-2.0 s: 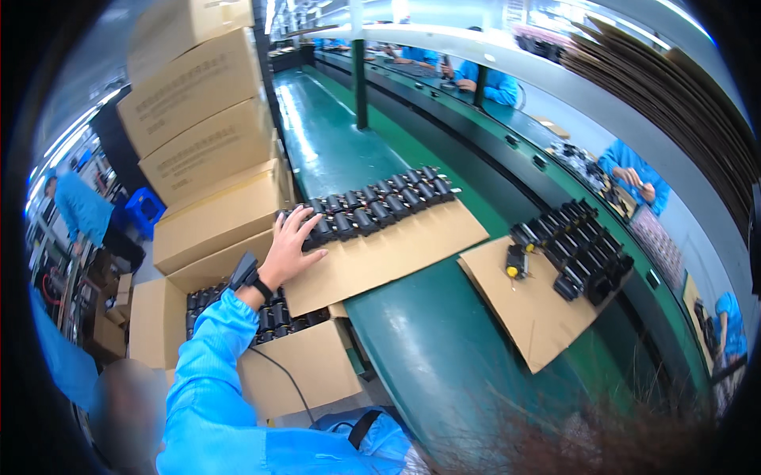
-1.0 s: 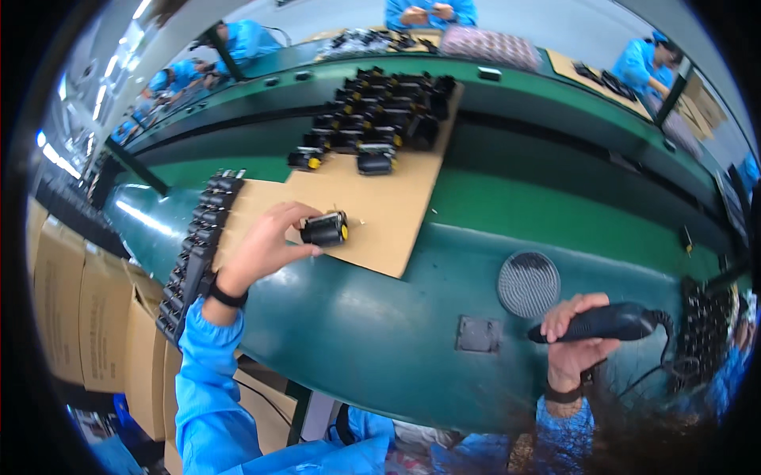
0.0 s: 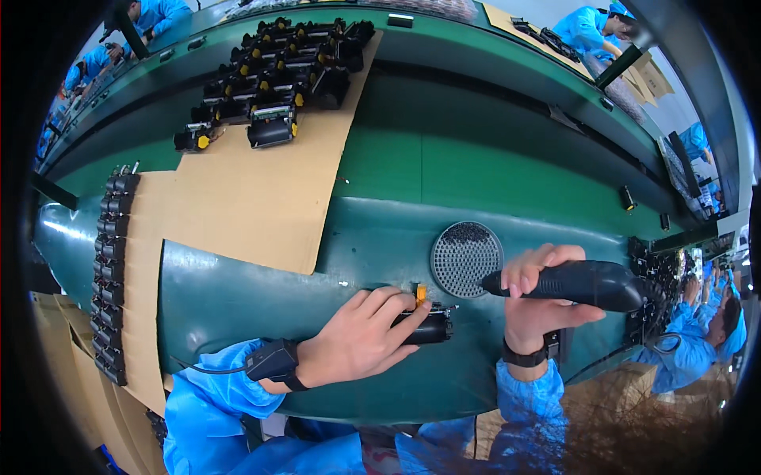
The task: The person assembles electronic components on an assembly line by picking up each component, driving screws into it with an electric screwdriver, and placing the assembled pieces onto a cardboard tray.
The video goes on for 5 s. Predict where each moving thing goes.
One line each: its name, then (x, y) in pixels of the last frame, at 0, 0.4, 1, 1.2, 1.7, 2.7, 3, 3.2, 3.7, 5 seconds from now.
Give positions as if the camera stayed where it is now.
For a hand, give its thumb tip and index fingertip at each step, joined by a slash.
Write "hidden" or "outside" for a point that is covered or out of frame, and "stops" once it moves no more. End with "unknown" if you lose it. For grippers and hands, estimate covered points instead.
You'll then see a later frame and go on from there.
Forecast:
black electric screwdriver: (573, 284) (576, 270) (575, 274) (580, 312) (536, 324) (521, 331) (563, 324) (576, 277) (567, 270) (515, 330)
right hand: (609, 319)/(549, 255) (617, 296)/(562, 244) (616, 304)/(563, 250) (640, 344)/(588, 290) (593, 370)/(530, 303) (553, 382)/(488, 309) (611, 371)/(557, 297) (621, 309)/(575, 249) (612, 294)/(561, 241) (588, 374)/(515, 306)

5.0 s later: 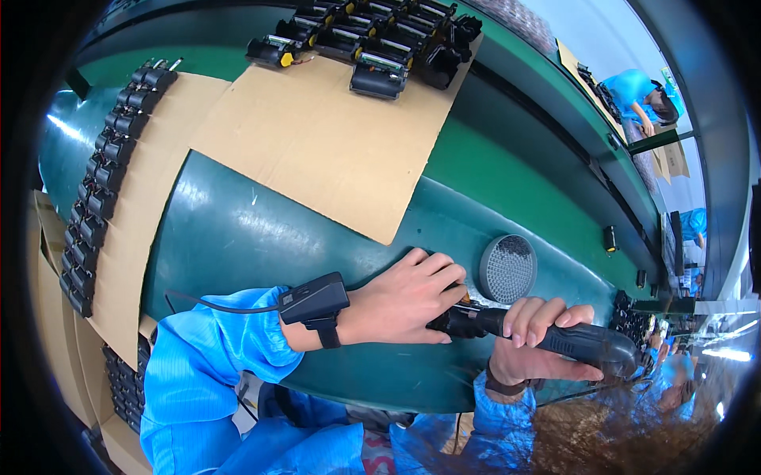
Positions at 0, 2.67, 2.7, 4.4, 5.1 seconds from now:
black component with yellow gear: (453, 319) (452, 320) (452, 320) (298, 279) (179, 97)
left hand: (442, 336)/(462, 289) (442, 336)/(461, 291) (442, 336)/(462, 291) (290, 309)/(312, 275) (190, 106)/(176, 81)
right hand: (603, 381)/(567, 318) (582, 389)/(545, 320) (584, 386)/(545, 317) (600, 370)/(579, 320) (589, 359)/(572, 312)

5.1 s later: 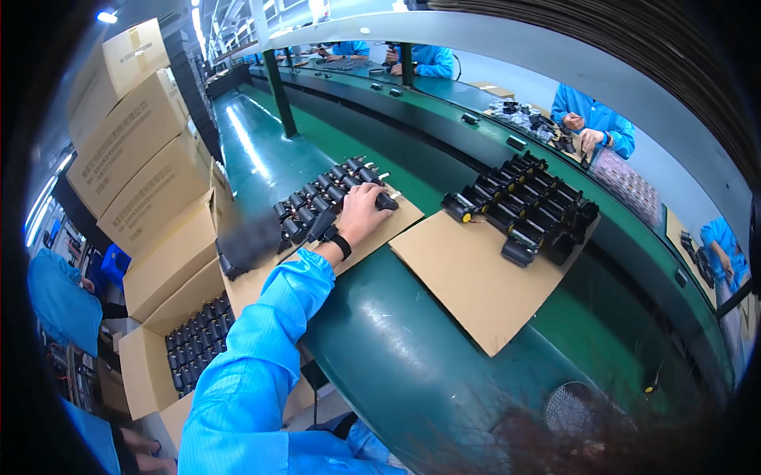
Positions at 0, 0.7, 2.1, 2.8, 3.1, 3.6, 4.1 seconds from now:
black electric screwdriver: hidden outside outside outside (628, 456) (625, 441) (624, 441)
black component with yellow gear: (652, 379) (652, 379) (633, 361) (521, 432) stops
left hand: (388, 211)/(384, 187) (575, 342)/(596, 319) (618, 364)/(629, 345) (491, 443)/(526, 420) stops
right hand: outside/(605, 451) outside/(616, 468) outside/(613, 458) outside/(614, 460) outside/(641, 436) (639, 464)/(630, 423) (634, 464)/(624, 426)

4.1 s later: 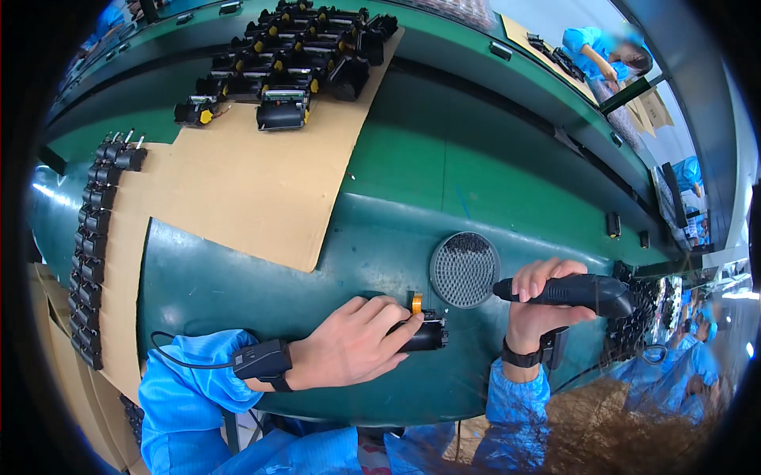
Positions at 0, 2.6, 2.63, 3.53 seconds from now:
black electric screwdriver: (567, 291) (524, 343) (528, 341) (542, 297)
right hand: (599, 320)/(556, 268) (566, 386)/(516, 317) (575, 383)/(527, 315) (582, 329)/(535, 271)

